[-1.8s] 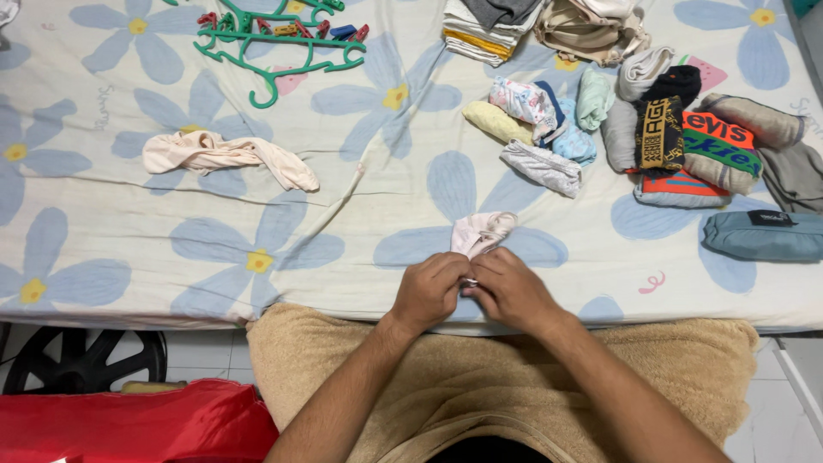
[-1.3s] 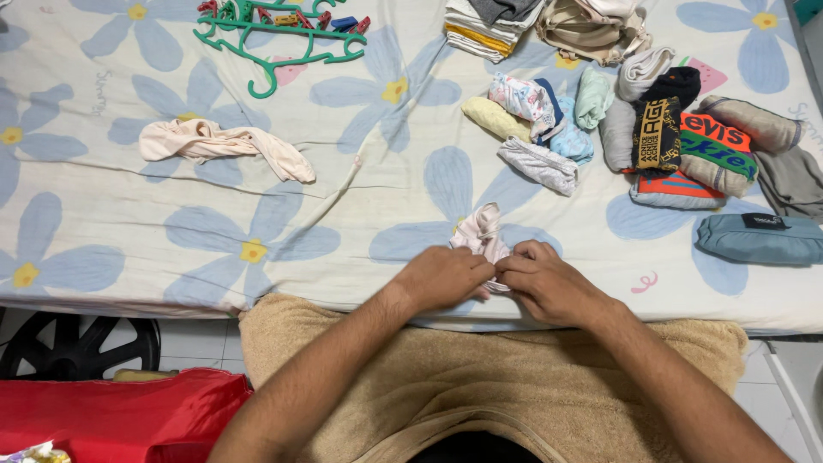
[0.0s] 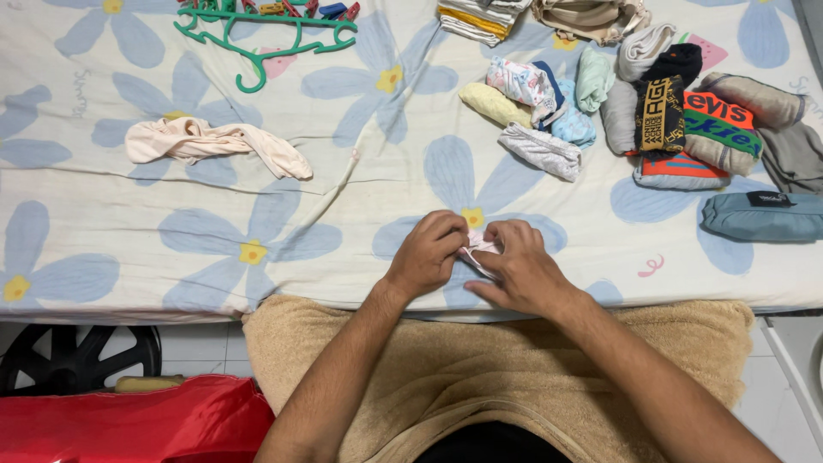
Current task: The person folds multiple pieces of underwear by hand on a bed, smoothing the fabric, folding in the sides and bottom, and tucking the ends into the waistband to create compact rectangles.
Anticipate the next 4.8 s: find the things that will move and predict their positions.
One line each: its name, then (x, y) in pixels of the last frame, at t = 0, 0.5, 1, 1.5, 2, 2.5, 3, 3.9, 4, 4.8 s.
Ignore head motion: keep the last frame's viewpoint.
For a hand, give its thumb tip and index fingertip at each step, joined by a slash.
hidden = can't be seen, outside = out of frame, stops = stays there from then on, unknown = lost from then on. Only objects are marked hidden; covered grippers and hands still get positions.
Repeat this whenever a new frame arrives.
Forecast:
pale pink underwear: (480, 251) (514, 236) (530, 240) (537, 255) (501, 245) (491, 254) (515, 206) (570, 99) stops
cream underwear: (219, 141) (219, 141) (219, 141) (219, 141) (219, 141) (219, 141) (219, 141) (265, 181) (293, 204) (605, 282)
left hand: (457, 245)/(464, 246) (464, 225)/(478, 231) (477, 231)/(494, 238) (495, 241)/(506, 252) (486, 236)/(480, 226) (483, 245)/(491, 237) (491, 280)/(474, 225) (384, 187)/(386, 170) (401, 208)/(408, 194) (462, 171)/(437, 174)
right hand: (469, 292)/(472, 258) (485, 260)/(489, 230) (536, 254)/(502, 222) (536, 277)/(501, 231) (542, 221)/(535, 217) (508, 246)/(505, 233) (476, 293)/(482, 234) (391, 252)/(400, 154) (396, 265)/(396, 164) (723, 275)/(687, 272)

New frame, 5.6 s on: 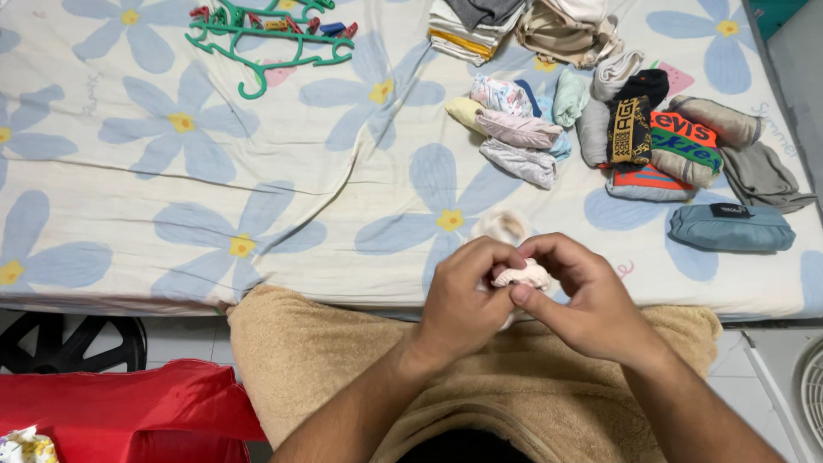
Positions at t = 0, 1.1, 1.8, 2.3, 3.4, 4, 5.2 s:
cream underwear: (517, 268) (533, 304) (453, 255) (468, 222) (425, 252) (450, 239) (463, 224)
left hand: (521, 282)/(515, 266) (360, 267)/(360, 232) (315, 172)/(322, 178) (333, 186)/(312, 185) (273, 248)/(227, 243) (285, 237)/(281, 242) (378, 181)/(379, 162)
right hand: (522, 292)/(520, 256) (667, 255)/(656, 233) (595, 305)/(588, 269) (650, 193)/(656, 177) (635, 298)/(641, 270) (633, 309)/(621, 271) (545, 180)/(551, 159)

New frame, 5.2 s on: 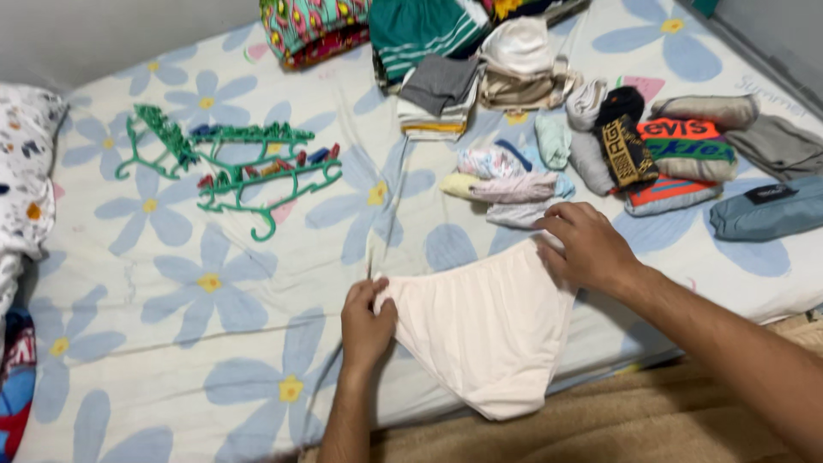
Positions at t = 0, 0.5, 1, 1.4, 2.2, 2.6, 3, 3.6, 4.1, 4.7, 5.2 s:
cream underwear: (482, 328) (487, 314) (504, 324) (502, 341) (478, 343) (470, 338) (467, 346) (467, 335) (462, 324) (468, 320) (483, 326)
left hand: (389, 300)/(385, 281) (457, 290)/(442, 258) (488, 309)/(484, 288) (487, 313)/(482, 292) (449, 284)/(439, 263) (447, 296)/(437, 282) (435, 287)/(434, 275) (485, 398)/(470, 369) (472, 375)/(466, 359) (454, 283)/(438, 259) (442, 327)/(438, 317)
right hand: (542, 252)/(540, 231) (521, 275)/(552, 246) (519, 259)/(533, 252) (510, 272)/(515, 263) (480, 342)/(466, 324) (476, 347)/(468, 333) (462, 348)/(455, 295) (514, 427)/(492, 385) (507, 379)/(501, 354) (481, 390)/(468, 348) (536, 322)/(515, 335)

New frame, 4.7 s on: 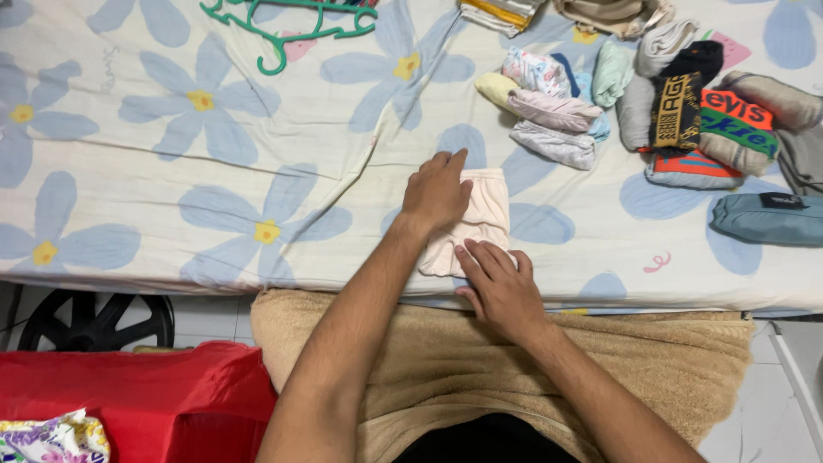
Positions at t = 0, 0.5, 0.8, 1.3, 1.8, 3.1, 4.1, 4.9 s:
cream underwear: (471, 224) (484, 233) (479, 242) (504, 236) (510, 232) (497, 230) (488, 215) (486, 230)
left hand: (470, 183)/(463, 153) (444, 221)/(440, 211) (458, 245)/(445, 243) (496, 259)/(477, 231) (498, 272)/(506, 253) (475, 253)/(485, 243) (478, 244)/(481, 237) (476, 244)/(485, 239)
right hand: (458, 290)/(461, 249) (538, 247)/(513, 252) (523, 239)/(504, 228) (520, 261)/(553, 232) (514, 259)/(522, 252) (501, 271)/(500, 262) (487, 227)/(515, 223) (491, 239)/(495, 233)

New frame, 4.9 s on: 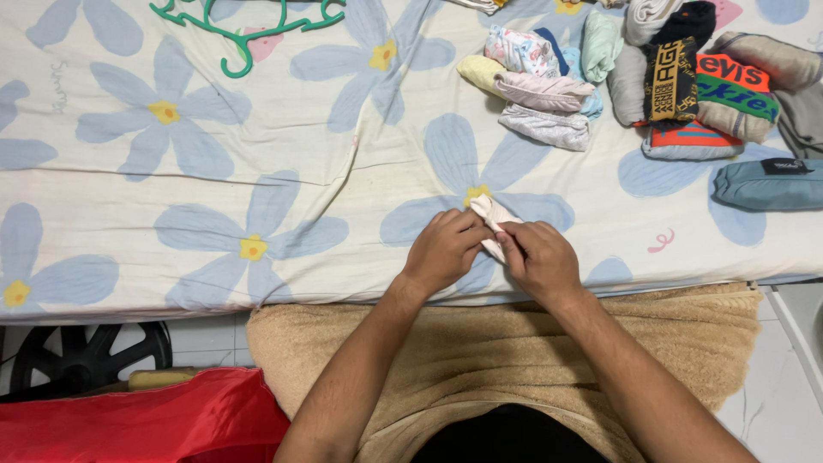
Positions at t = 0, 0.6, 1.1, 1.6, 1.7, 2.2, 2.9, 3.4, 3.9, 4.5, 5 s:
cream underwear: (492, 226) (499, 234) (563, 263) (600, 251) (601, 250) (598, 244) (596, 263) (590, 276) (566, 272) (572, 268) (579, 251)
left hand: (483, 242)/(492, 236) (483, 241)/(484, 234) (523, 241)/(526, 243) (548, 241)/(554, 254) (549, 243)/(555, 256) (560, 239)/(554, 246) (558, 242)/(561, 258) (549, 251)/(535, 261) (528, 251)/(518, 269) (518, 238)/(530, 254) (525, 243)/(535, 255)
right hand: (498, 236)/(502, 229) (498, 268)/(499, 253) (512, 273)/(514, 226) (586, 262)/(557, 236) (589, 266)/(555, 238) (589, 268)/(558, 224) (664, 236)/(598, 231) (675, 245)/(624, 276) (592, 258)/(609, 269) (622, 223)/(607, 202) (611, 251)/(542, 228)

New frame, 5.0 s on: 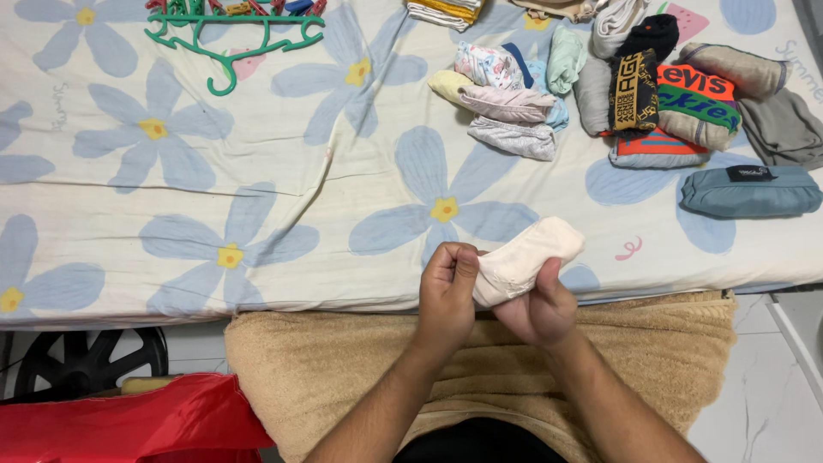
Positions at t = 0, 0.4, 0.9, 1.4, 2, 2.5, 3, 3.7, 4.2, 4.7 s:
cream underwear: (525, 261) (523, 265) (483, 271) (471, 261) (474, 267) (472, 265) (502, 268) (460, 181) stops
mint green rolled underwear: (566, 60) (566, 60) (566, 60) (566, 60) (566, 60) (566, 60) (566, 60) (566, 60) (566, 60) (531, 51)
left hand: (470, 252)/(482, 264) (463, 250)/(475, 261) (468, 265)/(457, 260) (454, 254)/(441, 256) (441, 235)/(450, 249) (456, 243)/(450, 242) (504, 274)/(498, 235) (445, 188)/(447, 164) (444, 185)/(445, 161) (452, 186)/(443, 158)
right hand: (555, 261)/(494, 238) (544, 273)/(483, 245) (508, 262)/(512, 263) (502, 252)/(509, 261) (498, 246)/(506, 247) (499, 245)/(506, 216) (502, 288)/(512, 262) (480, 151)/(491, 63) (484, 102)/(513, 47) (538, 72)/(551, 32)

